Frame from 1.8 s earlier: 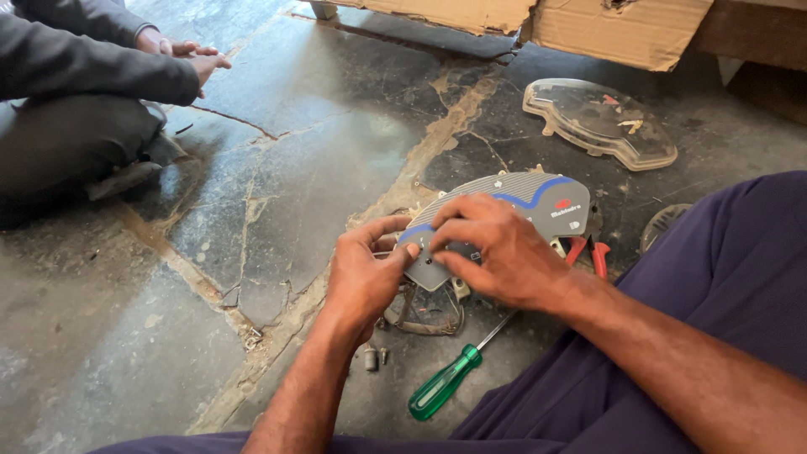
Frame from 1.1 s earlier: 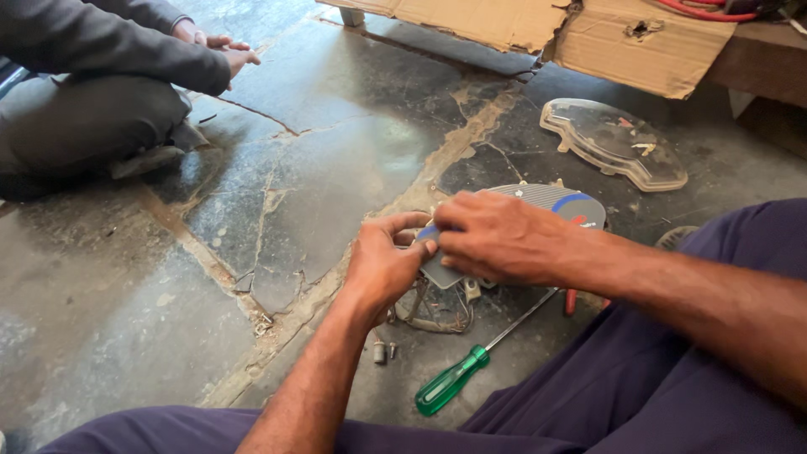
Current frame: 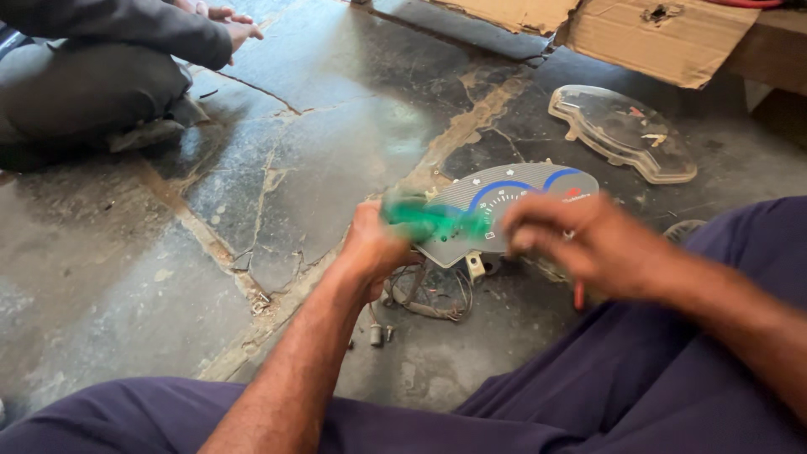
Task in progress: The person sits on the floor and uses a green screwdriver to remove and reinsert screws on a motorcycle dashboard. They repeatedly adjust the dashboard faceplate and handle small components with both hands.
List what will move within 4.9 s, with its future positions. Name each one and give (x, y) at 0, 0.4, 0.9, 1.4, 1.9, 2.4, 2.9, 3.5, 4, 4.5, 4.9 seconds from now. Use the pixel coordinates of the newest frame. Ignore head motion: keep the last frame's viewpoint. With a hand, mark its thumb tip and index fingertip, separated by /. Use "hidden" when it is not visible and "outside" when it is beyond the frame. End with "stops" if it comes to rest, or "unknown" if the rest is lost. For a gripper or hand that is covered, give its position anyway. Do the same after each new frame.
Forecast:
green-handled screwdriver: (462, 224) (540, 61) (513, 110) (513, 111) (507, 114) (469, 124) (465, 123) (449, 190) (451, 335) stops
grey motorcycle dashboard with blue stripe: (504, 208) (494, 218) (496, 218) (495, 219) (493, 220) (502, 201) (507, 201) (498, 190) (503, 200) (496, 201) (494, 203)
left hand: (430, 226)/(427, 201) (431, 223)/(426, 202) (430, 221)/(427, 204) (429, 221)/(427, 204) (428, 224)/(433, 208) (429, 226)/(437, 219) (430, 225)/(438, 213) (425, 221)/(434, 207) (428, 219)/(431, 202) (427, 221)/(433, 209) (426, 225)/(433, 211)
right hand: (518, 244)/(505, 238) (484, 136)/(492, 119) (477, 173)/(482, 161) (475, 172)/(479, 160) (474, 177)/(477, 161) (449, 193)/(456, 175) (433, 196)/(457, 169) (485, 247)/(493, 230) (472, 274)/(488, 255) (449, 237)/(446, 228) (443, 245)/(445, 230)

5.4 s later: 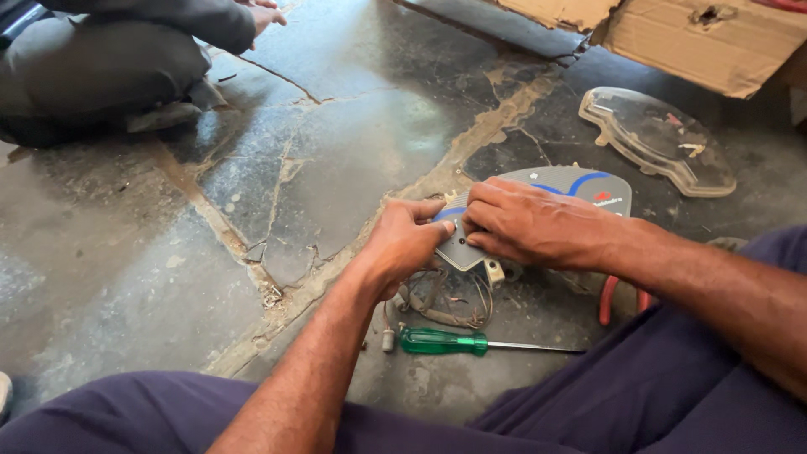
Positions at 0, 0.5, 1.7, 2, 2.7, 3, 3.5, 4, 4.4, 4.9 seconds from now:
grey motorcycle dashboard with blue stripe: (532, 208) (549, 208) (544, 214) (545, 209) (545, 203) (546, 212) (539, 218) (492, 224) (518, 210) (519, 213)
left hand: (451, 226)/(462, 213) (453, 228)/(460, 205) (458, 222)/(468, 201) (456, 224)/(463, 199) (461, 222)/(468, 204) (461, 225)/(476, 210) (456, 227)/(467, 219) (450, 196)/(460, 201) (440, 187)/(444, 190) (433, 214)/(436, 219)
right hand: (474, 249)/(478, 230) (478, 247)/(476, 231) (487, 247)/(481, 235) (482, 246)/(480, 229) (498, 244)/(494, 231) (501, 251)/(462, 237) (490, 250)/(478, 236) (498, 293)/(483, 225) (496, 295)/(470, 216) (508, 264)/(476, 235)

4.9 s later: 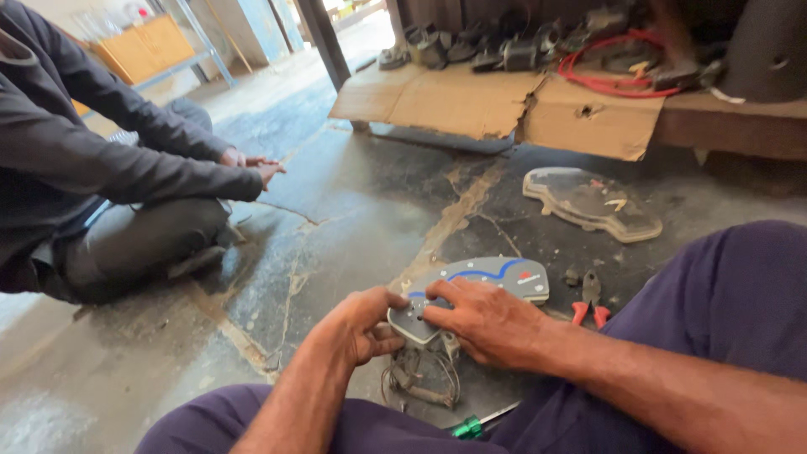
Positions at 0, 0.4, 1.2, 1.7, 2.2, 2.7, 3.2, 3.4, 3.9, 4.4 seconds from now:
left hand: (401, 301)/(406, 304) (401, 285)/(402, 295) (403, 282)/(419, 288) (411, 280)/(408, 280) (413, 281)/(410, 274) (416, 280)/(418, 282) (417, 282)/(417, 283) (419, 285)/(422, 286) stops
right hand: (463, 336)/(431, 316) (451, 325)/(423, 306) (452, 322)/(422, 302) (458, 320)/(426, 296) (439, 297)/(437, 285) (431, 304)/(430, 289) (442, 308)/(433, 295) (439, 307)/(435, 295) (430, 304)/(430, 288) (439, 306)/(430, 291)

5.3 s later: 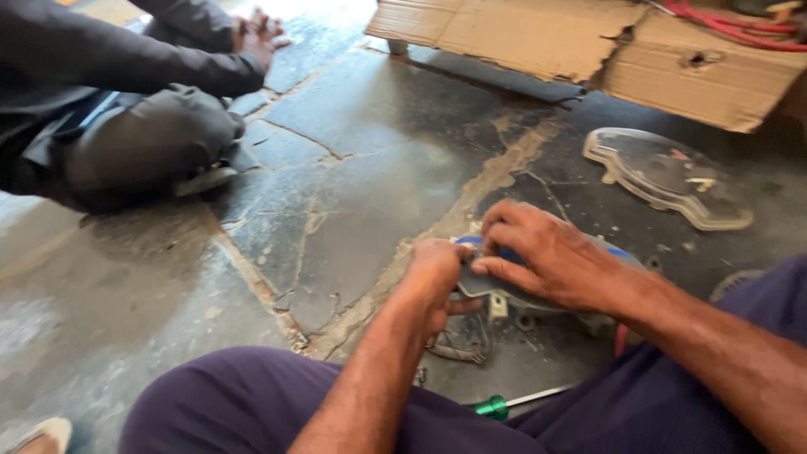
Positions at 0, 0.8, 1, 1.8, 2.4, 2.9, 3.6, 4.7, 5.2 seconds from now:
green-handled screwdriver: (492, 407) (518, 396) (543, 304) (594, 175) (587, 179) (572, 181) (582, 183) (509, 378) (515, 416)
left hand: (470, 247)/(475, 248) (467, 245)/(474, 250) (466, 249)/(475, 255) (471, 246)/(481, 250) (472, 246)/(477, 249) (471, 246)/(478, 250) (474, 248)/(484, 251) (460, 236)/(478, 248) (457, 223)/(474, 237)
right hand: (477, 269)/(487, 252) (560, 380)/(551, 370) (595, 284)/(579, 287) (537, 228)/(535, 212) (536, 230)/(534, 213) (516, 236)/(533, 214) (515, 240)/(505, 222) (576, 404)/(570, 373) (546, 404)/(568, 382)

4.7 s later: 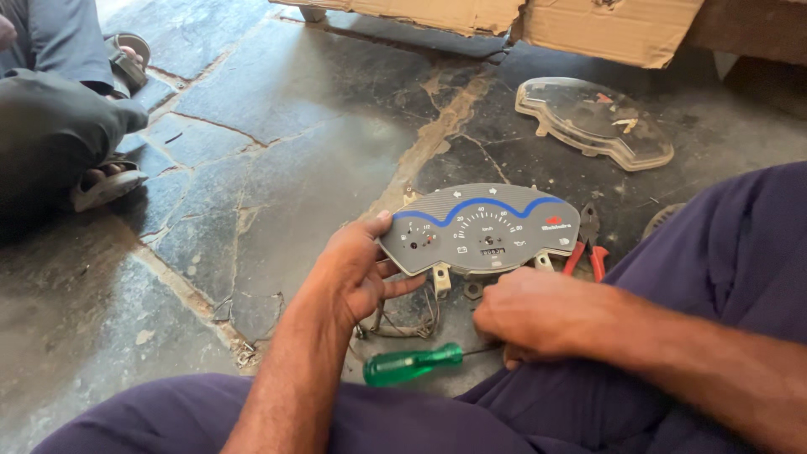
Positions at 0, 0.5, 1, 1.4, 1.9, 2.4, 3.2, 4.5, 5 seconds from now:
green-handled screwdriver: (439, 358) (446, 394) stops
grey motorcycle dashboard with blue stripe: (482, 230) (472, 226) (476, 222) (479, 221) (481, 219) (480, 222) (481, 214) (470, 223) (458, 219)
left hand: (384, 216)/(405, 226) (377, 203)/(398, 216) (382, 201)/(402, 208) (387, 201)/(407, 207) (395, 193)/(409, 199) (396, 194)/(409, 201) (384, 197)/(408, 205) (377, 208)/(399, 214) (366, 204)/(383, 208)
right hand: (513, 367)/(505, 337) (485, 372)/(505, 347) (481, 324)/(481, 318) (434, 230)/(428, 218) (430, 236)/(423, 226) (424, 237)/(422, 228) (420, 236)/(417, 223) (469, 170)/(467, 164) (506, 313)/(499, 300)

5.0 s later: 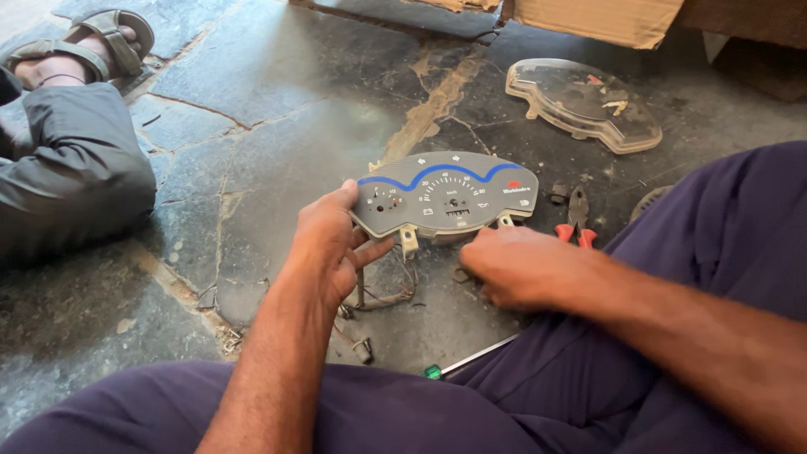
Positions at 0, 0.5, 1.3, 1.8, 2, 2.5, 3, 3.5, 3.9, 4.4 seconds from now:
grey motorcycle dashboard with blue stripe: (445, 197) (452, 191) (455, 187) (454, 190) (455, 190) (458, 191) (458, 187) (459, 184) (468, 177) (463, 185)
left hand: (351, 182)/(369, 187) (403, 237)/(352, 168) (398, 230)/(358, 172) (397, 229)/(350, 177) (396, 230)/(354, 179) (403, 235)/(359, 180) (406, 235)/(359, 177) (402, 227)/(364, 171) (393, 231)/(377, 194) (399, 226)/(367, 170)
right hand: (494, 291)/(487, 278) (475, 285)/(472, 281) (473, 289)/(472, 283) (476, 292)/(470, 282) (474, 283)/(468, 279) (486, 291)/(470, 286) (480, 295)/(474, 284) (447, 287)/(448, 276) (423, 223)/(413, 217) (439, 284)/(441, 278)

